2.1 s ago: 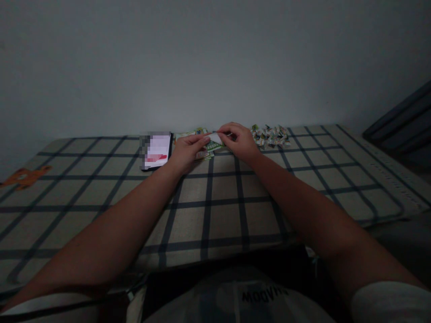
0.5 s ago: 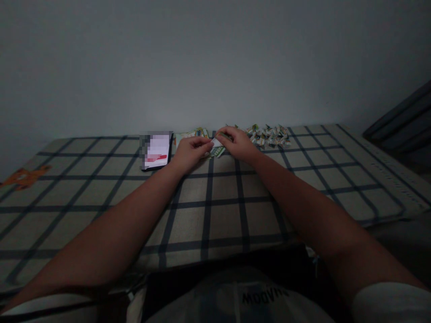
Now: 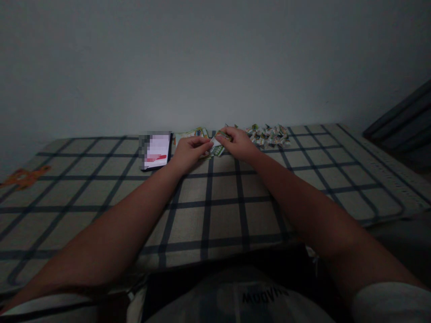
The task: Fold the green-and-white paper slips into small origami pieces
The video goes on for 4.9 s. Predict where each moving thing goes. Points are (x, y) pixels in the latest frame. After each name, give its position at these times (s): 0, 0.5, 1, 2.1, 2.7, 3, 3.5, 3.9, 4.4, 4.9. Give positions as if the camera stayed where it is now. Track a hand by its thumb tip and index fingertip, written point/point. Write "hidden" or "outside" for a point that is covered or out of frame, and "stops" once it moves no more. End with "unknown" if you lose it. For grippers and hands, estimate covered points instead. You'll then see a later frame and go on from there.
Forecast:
green-and-white paper slip: (217, 146) (218, 146) (211, 132) (214, 136) (216, 140) (215, 140) (216, 141) (212, 133) (211, 132) (210, 131)
left hand: (214, 144)/(212, 146) (214, 146)/(211, 148) (208, 136)/(204, 138) (211, 141)/(206, 148) (212, 143)/(206, 151) (211, 139)/(205, 148) (213, 142)/(206, 148) (212, 139)/(205, 144) (212, 137)/(205, 142) (210, 136)/(204, 141)
right hand: (215, 137)/(219, 142) (214, 140)/(219, 144) (209, 135)/(211, 131) (212, 131)/(223, 141) (216, 129)/(218, 141) (215, 129)/(217, 141) (214, 131)/(214, 137) (210, 135)/(215, 139) (210, 133)/(214, 131) (211, 136)/(216, 138)

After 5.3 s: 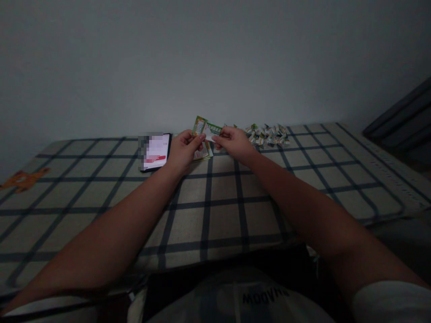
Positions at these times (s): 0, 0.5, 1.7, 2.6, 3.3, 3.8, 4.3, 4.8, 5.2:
green-and-white paper slip: (207, 130) (205, 128) (208, 144) (206, 139) (207, 138) (208, 138) (208, 137) (209, 139) (212, 142)
left hand: (207, 135)/(202, 140) (204, 133)/(199, 137) (207, 138)/(205, 129) (213, 142)/(209, 131) (210, 138)/(209, 135) (210, 138)/(210, 136) (209, 136)/(210, 135) (211, 139)/(211, 136) (214, 143)/(213, 139)
right hand: (210, 138)/(216, 140) (210, 141)/(214, 140) (217, 145)/(210, 142) (215, 140)/(215, 140) (214, 137)/(214, 138) (214, 137)/(215, 140) (215, 133)/(216, 139) (216, 136)/(220, 141) (218, 135)/(224, 139)

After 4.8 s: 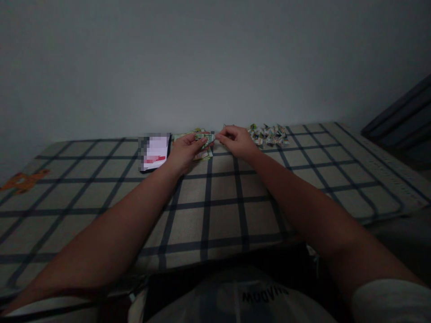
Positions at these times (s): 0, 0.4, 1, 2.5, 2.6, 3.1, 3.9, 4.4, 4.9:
green-and-white paper slip: (208, 139) (212, 142) (215, 145) (210, 141) (210, 141) (207, 139) (204, 138) (206, 144) (207, 145)
left hand: (210, 140)/(210, 136) (213, 143)/(213, 139) (212, 142)/(211, 141) (208, 136)/(205, 136) (208, 137)/(206, 136) (205, 135)/(202, 134) (200, 134)/(198, 135) (202, 136)/(201, 137) (204, 137)/(201, 141)
right hand: (215, 137)/(220, 142) (218, 135)/(223, 139) (213, 131)/(215, 136) (212, 138)/(212, 139) (213, 138)/(212, 139) (209, 138)/(208, 138) (208, 140)/(206, 139) (209, 143)/(206, 142) (209, 146)/(206, 145)

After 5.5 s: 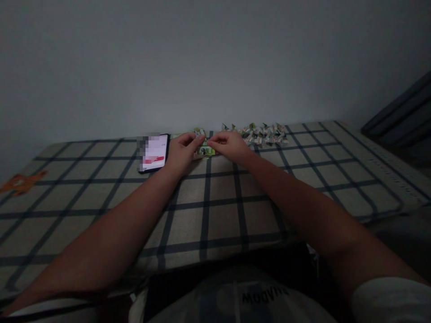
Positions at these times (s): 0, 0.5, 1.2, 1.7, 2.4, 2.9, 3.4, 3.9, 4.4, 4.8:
left hand: (206, 136)/(202, 142) (203, 134)/(202, 138) (195, 130)/(198, 133) (196, 130)/(199, 135) (203, 137)/(205, 138) (206, 138)/(205, 137) (211, 142)/(206, 142) (212, 143)/(202, 146) (211, 142)/(207, 141) (212, 142)/(209, 141)
right hand: (208, 144)/(209, 147) (207, 145)/(208, 148) (206, 144)/(205, 143) (207, 145)/(206, 142) (208, 146)/(204, 135) (207, 141)/(202, 133) (211, 140)/(206, 134) (212, 144)/(205, 131) (211, 138)/(210, 134) (212, 138)/(212, 138)

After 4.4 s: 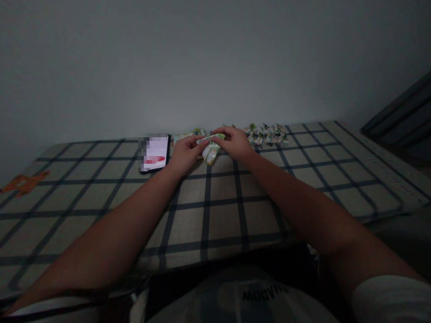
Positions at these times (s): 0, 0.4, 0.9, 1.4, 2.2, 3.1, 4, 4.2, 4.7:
left hand: (211, 142)/(208, 141) (212, 142)/(209, 141) (210, 141)/(208, 142) (214, 148)/(210, 149) (214, 147)/(211, 147) (213, 146)/(211, 146) (211, 145)/(209, 142) (212, 144)/(209, 142) (209, 144)/(205, 147)
right hand: (211, 138)/(210, 135) (212, 139)/(212, 139) (212, 135)/(212, 138) (211, 139)/(212, 138) (212, 139)/(209, 135) (212, 142)/(210, 139) (211, 142)/(207, 143) (213, 140)/(207, 136) (214, 139)/(211, 136)

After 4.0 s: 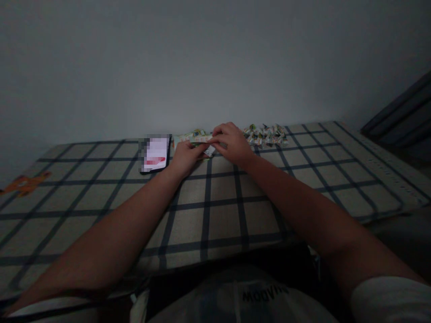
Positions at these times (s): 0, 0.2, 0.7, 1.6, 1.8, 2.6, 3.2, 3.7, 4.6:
right hand: (212, 143)/(208, 144) (213, 141)/(207, 137) (215, 140)/(211, 137) (218, 141)/(214, 137) (216, 143)/(214, 139) (214, 144)/(216, 141) (214, 141)/(216, 142) (219, 139)/(219, 141) (212, 144)/(212, 145)

